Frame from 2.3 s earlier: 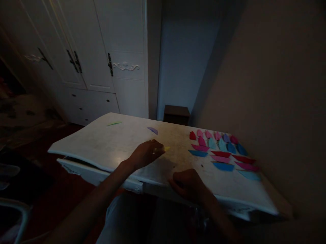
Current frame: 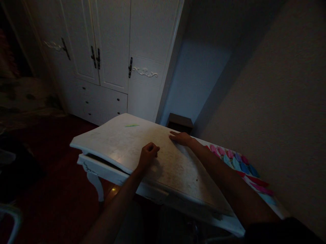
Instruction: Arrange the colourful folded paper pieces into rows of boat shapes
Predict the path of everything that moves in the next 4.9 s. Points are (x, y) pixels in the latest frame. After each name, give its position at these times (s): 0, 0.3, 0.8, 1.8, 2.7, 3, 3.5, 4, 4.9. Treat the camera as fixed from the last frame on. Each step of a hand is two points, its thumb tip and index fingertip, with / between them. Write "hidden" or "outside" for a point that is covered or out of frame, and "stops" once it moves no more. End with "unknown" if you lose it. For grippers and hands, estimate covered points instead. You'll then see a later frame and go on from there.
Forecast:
purple paper boat: (172, 139) (172, 139) (172, 142) (239, 190) (253, 194) (254, 194) (255, 194) (261, 198) (261, 198)
left hand: (159, 147)/(156, 152) (159, 147)/(156, 152) (159, 147)/(155, 152) (168, 152)/(161, 156) unknown
right hand: (176, 140)/(169, 138) (177, 142)/(174, 139) (177, 144)/(174, 143) (251, 199)/(242, 187) (270, 211)/(256, 194) (268, 206)/(257, 193) (269, 207)/(258, 193) (237, 196)/(225, 189) (214, 186)/(209, 185)

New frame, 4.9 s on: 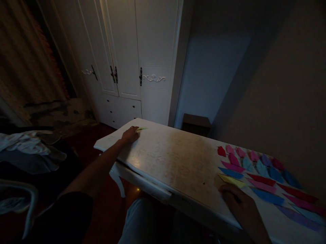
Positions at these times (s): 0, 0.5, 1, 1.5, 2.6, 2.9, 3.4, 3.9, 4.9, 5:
green paper boat: (142, 129) (143, 129) (145, 132) (145, 136) (145, 140) (154, 144) (238, 186) (256, 198) (252, 197) (253, 196)
left hand: (139, 133)/(139, 128) (140, 133)/(140, 134) (140, 134)/(144, 132) (144, 136)/(144, 137) (143, 145)/(143, 145) (150, 144)/(151, 144) (224, 186)/(229, 185) (245, 203)/(244, 201) (235, 203)/(242, 196) (235, 203)/(242, 196)
right hand: (224, 191)/(219, 191) (226, 190)/(222, 191) (226, 191)/(222, 190) (227, 192)/(222, 191) (224, 194)/(217, 192) (224, 194)/(216, 192) (242, 222)/(232, 218) (253, 229)/(242, 223) (253, 220)/(242, 214) (251, 219)/(241, 213)

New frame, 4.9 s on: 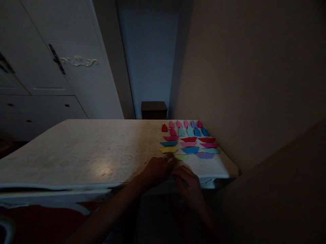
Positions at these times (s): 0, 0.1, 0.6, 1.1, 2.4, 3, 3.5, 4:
left hand: (171, 168)/(176, 160) (171, 169)/(176, 160) (154, 160)/(155, 160) (110, 155)/(110, 161) (106, 153)/(107, 157) (98, 153)/(100, 154) (99, 156)/(99, 155) (104, 152)/(102, 152)
right hand: (177, 176)/(169, 176) (176, 176)/(169, 176) (176, 173)/(169, 174) (144, 160)/(139, 158) (150, 138)/(152, 151) (136, 149)/(144, 161) (135, 154)/(142, 167) (133, 156)/(140, 169)

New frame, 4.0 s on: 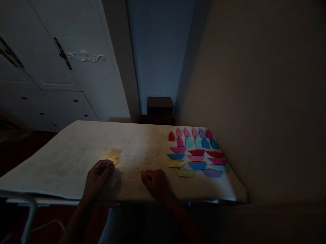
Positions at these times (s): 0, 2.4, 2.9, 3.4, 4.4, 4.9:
left hand: (113, 166)/(111, 164) (116, 169)/(118, 167) unknown
right hand: (141, 173)/(148, 185) (198, 138)/(200, 132) (194, 140)/(198, 134) (194, 140)/(197, 134) unknown

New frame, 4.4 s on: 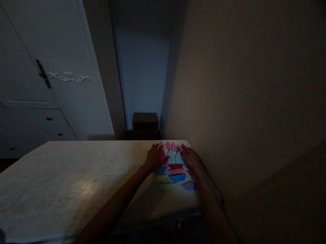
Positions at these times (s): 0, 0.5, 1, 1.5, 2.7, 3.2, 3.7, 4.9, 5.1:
yellow paper boat: (159, 178) (159, 180) (157, 182) (137, 185) (94, 205) (94, 205) (94, 205) (62, 183) (56, 179)
purple paper boat: (188, 186) (188, 186) (180, 192) (159, 191) (132, 192) (132, 192) (132, 192) hidden hidden
green paper boat: (169, 186) (169, 186) (166, 187) (140, 192) (62, 225) stops
pink paper boat: (176, 171) (176, 172) (170, 174) (149, 176) (88, 191) (67, 209) stops
blue paper boat: (161, 170) (163, 172) (154, 177) (137, 180) (100, 190) (92, 188) (92, 188) (75, 178) (72, 177)
red paper boat: (176, 166) (176, 167) (168, 171) (148, 173) (109, 179) (106, 184) (106, 184) (88, 185) (72, 185)
bunch of colourful folded paper pieces: (174, 157) (174, 156) (165, 160) (145, 163) (107, 171) stops
left hand: (167, 157)/(162, 147) (174, 156)/(169, 148) (162, 158)/(162, 152) (140, 162)/(141, 156) (84, 170)/(88, 164) (76, 169)/(84, 165) (65, 189)/(72, 179) (81, 190)/(86, 180) (65, 179)/(70, 170)

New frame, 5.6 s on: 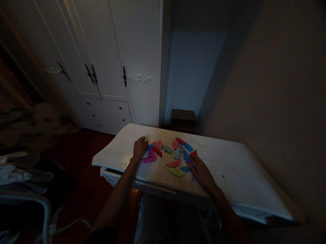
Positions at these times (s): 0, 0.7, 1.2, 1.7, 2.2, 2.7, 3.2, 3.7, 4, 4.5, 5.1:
yellow paper boat: (146, 140) (143, 141) (142, 142) (138, 141) (137, 145) stops
pink paper boat: (174, 164) (174, 164) (174, 164) (174, 164) (170, 160) (167, 156) (163, 152) (153, 136) (159, 137) hidden hidden
left hand: (147, 141)/(148, 139) (143, 141)/(144, 140) (148, 148)/(149, 145) (144, 146)/(145, 143) (180, 176)/(178, 160) (177, 170)/(179, 161) (173, 158)/(174, 155) (154, 137)/(153, 134) (161, 135)/(160, 135) (160, 137)/(160, 135) (166, 139)/(166, 136)

